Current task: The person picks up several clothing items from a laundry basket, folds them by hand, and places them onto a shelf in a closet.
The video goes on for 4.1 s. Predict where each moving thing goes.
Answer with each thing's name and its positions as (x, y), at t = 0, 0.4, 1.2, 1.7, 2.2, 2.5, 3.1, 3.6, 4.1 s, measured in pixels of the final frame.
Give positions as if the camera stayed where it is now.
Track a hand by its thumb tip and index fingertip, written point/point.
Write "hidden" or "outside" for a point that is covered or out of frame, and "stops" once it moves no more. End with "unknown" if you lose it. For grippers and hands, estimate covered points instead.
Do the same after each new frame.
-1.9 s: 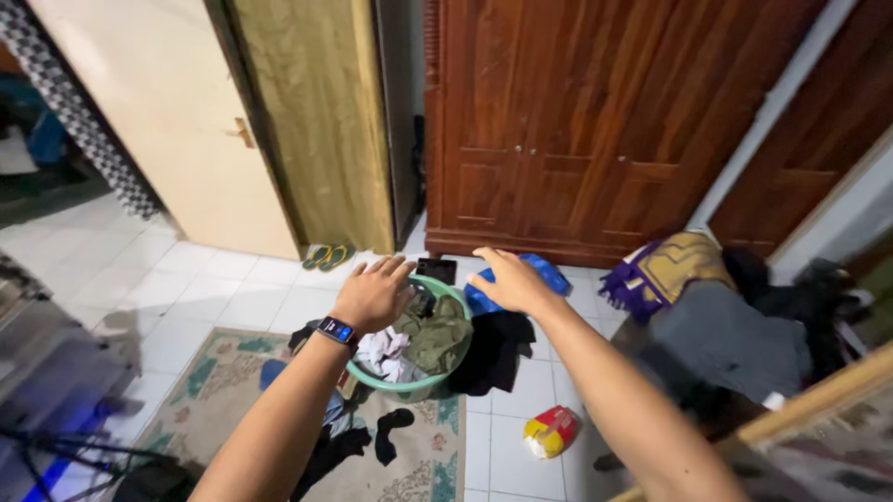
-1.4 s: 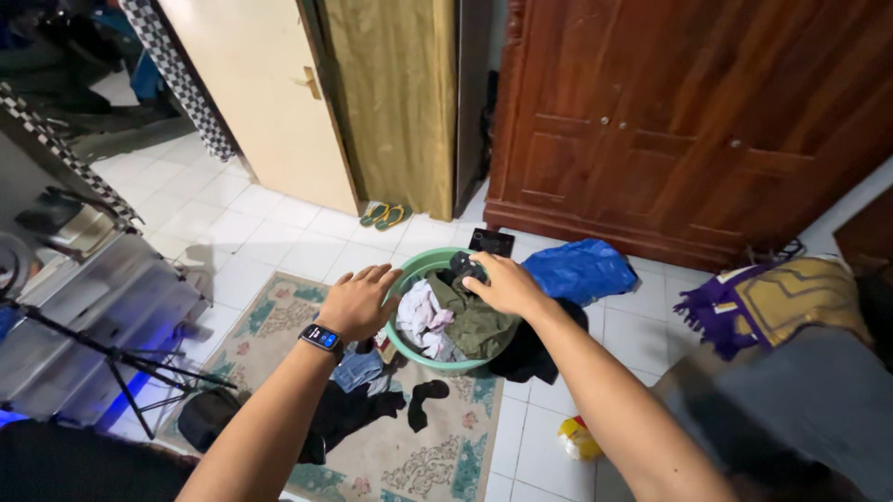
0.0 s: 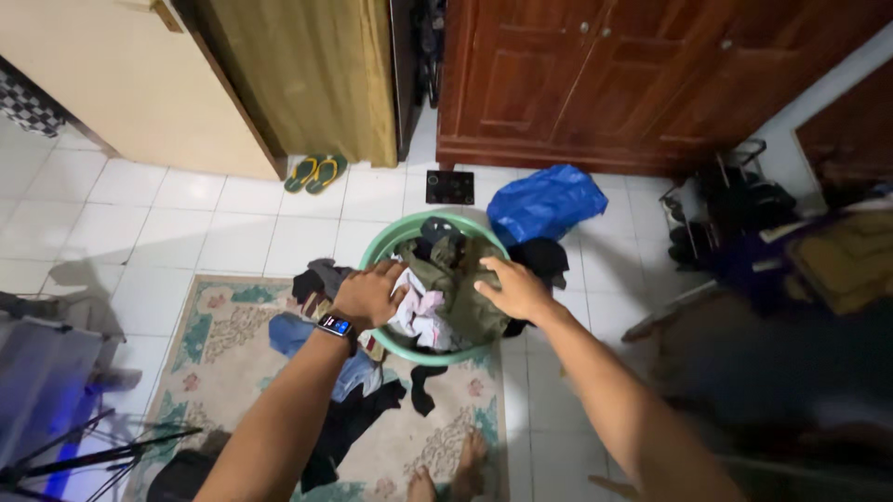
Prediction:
light gray garment: hidden hidden hidden hidden (408, 319) (433, 301) (450, 217) (450, 162) (465, 147)
small pink garment: (430, 304) (430, 304) (403, 309) (397, 257) (397, 256) (396, 246) (436, 154) (442, 21) (398, 151)
left hand: (405, 288)/(403, 263) (417, 289)/(415, 266) (399, 319)/(400, 310) (394, 281)/(397, 271) (396, 289)/(400, 271) (395, 280)/(401, 265) (440, 193)/(435, 186) (440, 77)/(434, 88) (443, 35)/(437, 41)
right hand: (477, 284)/(483, 261) (464, 280)/(467, 260) (414, 319)/(417, 311) (418, 324)/(417, 318) (431, 319)/(428, 315) (450, 284)/(447, 278) (475, 156)/(475, 140) (485, 100)/(486, 97) (504, 44)/(506, 62)

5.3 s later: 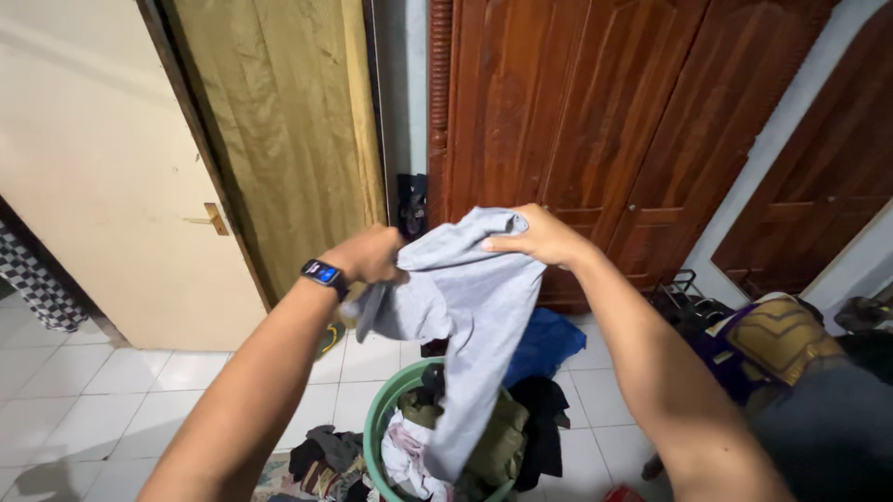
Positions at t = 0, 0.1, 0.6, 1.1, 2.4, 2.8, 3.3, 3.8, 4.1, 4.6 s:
light gray garment: (467, 300) (480, 301) (458, 293) (490, 304) (463, 340) (437, 333) (452, 353) (472, 383) (517, 395) (594, 385)
left hand: (404, 278)/(405, 262) (392, 280)/(387, 266) (457, 201)/(476, 194) (427, 244)/(490, 248) (433, 320)/(444, 348) (416, 324)/(436, 306) (391, 321)/(444, 308) (415, 340)/(465, 336) (466, 346)/(504, 357) (589, 343)/(635, 378)
right hand: (489, 241)/(481, 226) (498, 244)/(491, 229) (497, 208)/(484, 186) (515, 188)/(504, 174) (461, 279)/(449, 292) (454, 300)/(443, 301) (510, 316)/(486, 344) (527, 369)/(501, 381) (599, 387)/(576, 383) (600, 402)/(614, 365)

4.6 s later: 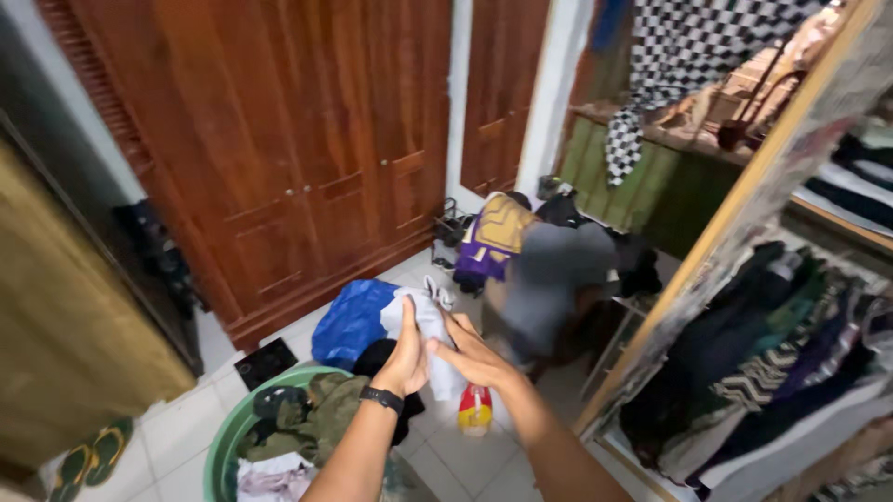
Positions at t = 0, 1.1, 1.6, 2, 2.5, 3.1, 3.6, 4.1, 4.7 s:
light gray garment: (426, 332) (793, 460) outside outside outside outside outside outside outside
left hand: (408, 299)/(455, 310) (763, 388)/(785, 429) outside outside outside outside outside outside outside
right hand: (435, 344)/(437, 307) outside/(848, 448) outside outside outside outside outside outside outside

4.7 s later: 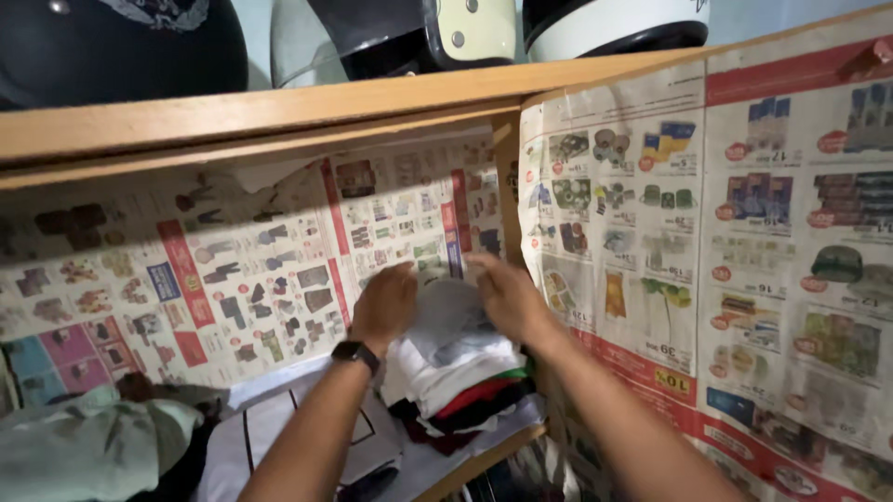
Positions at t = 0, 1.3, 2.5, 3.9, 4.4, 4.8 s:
left hand: (415, 285)/(415, 278) (378, 356)/(364, 345) unknown
right hand: (481, 279)/(470, 265) (476, 316)/(473, 324) outside unknown

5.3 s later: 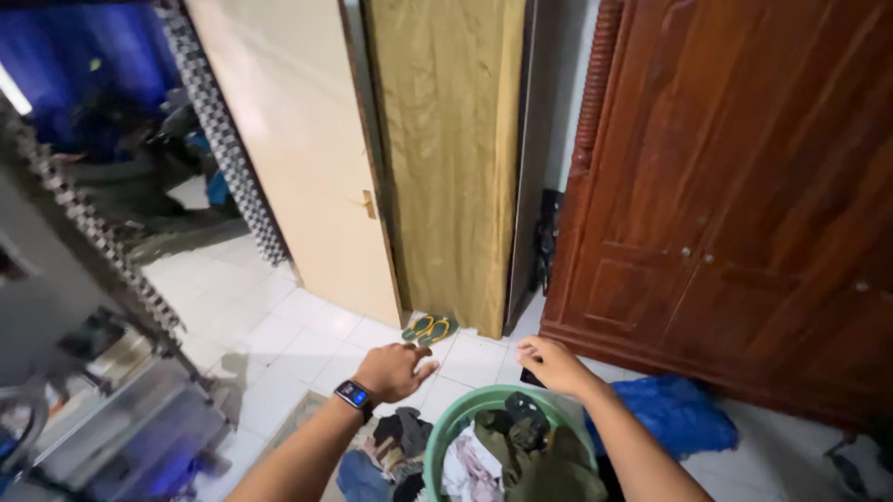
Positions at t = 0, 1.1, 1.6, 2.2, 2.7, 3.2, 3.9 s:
small pink garment: (477, 470) (477, 470) (440, 498) (450, 488) outside outside outside
left hand: (436, 363)/(426, 358) (408, 487)/(411, 482) (416, 483)/(438, 459) (439, 488)/(448, 479) (431, 488)/(444, 469) (434, 501)/(449, 487) (425, 496)/(433, 475)
right hand: (519, 359)/(520, 349) (461, 455)/(472, 445) (445, 491)/(450, 480) (445, 493)/(454, 472) outside/(451, 486) (450, 497)/(452, 479) (445, 481)/(452, 471)

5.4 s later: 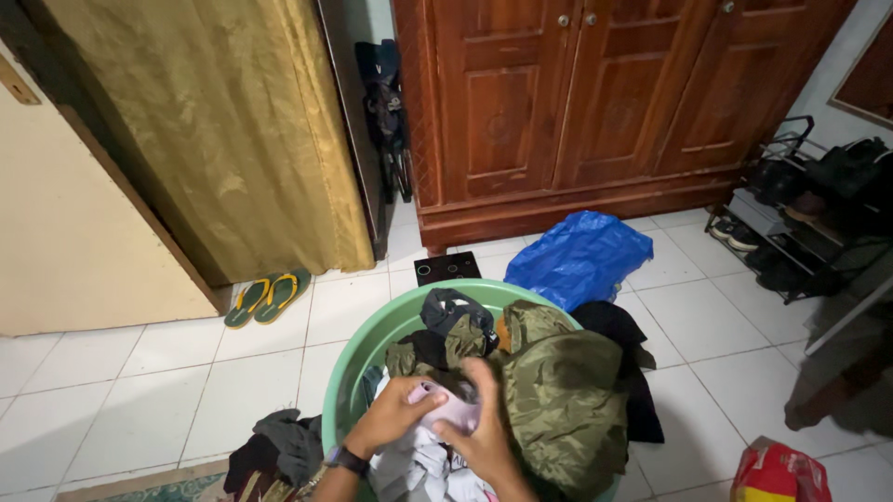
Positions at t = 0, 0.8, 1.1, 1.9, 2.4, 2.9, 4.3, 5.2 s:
small pink garment: (446, 410) (407, 359) (380, 379) (409, 375) (402, 376) (421, 408) (443, 483) (443, 483)
gray Calvin Klein underwear: hidden (495, 459) (495, 459) (495, 459) (480, 436) (476, 438) (476, 431) (467, 386)
left hand: (441, 391)/(440, 391) (392, 379)/(410, 378) (368, 364)/(396, 352) (394, 356)/(413, 351) (377, 375)/(399, 368) (405, 411)/(382, 386) (507, 389)/(494, 411) (386, 340)/(400, 352)
right hand: (445, 415)/(473, 366) (396, 343)/(403, 349) (375, 354)/(381, 365) (441, 364)/(437, 366) (494, 451)/(493, 424) (491, 445)/(493, 437) (469, 367)/(452, 364) (569, 312)/(578, 311)

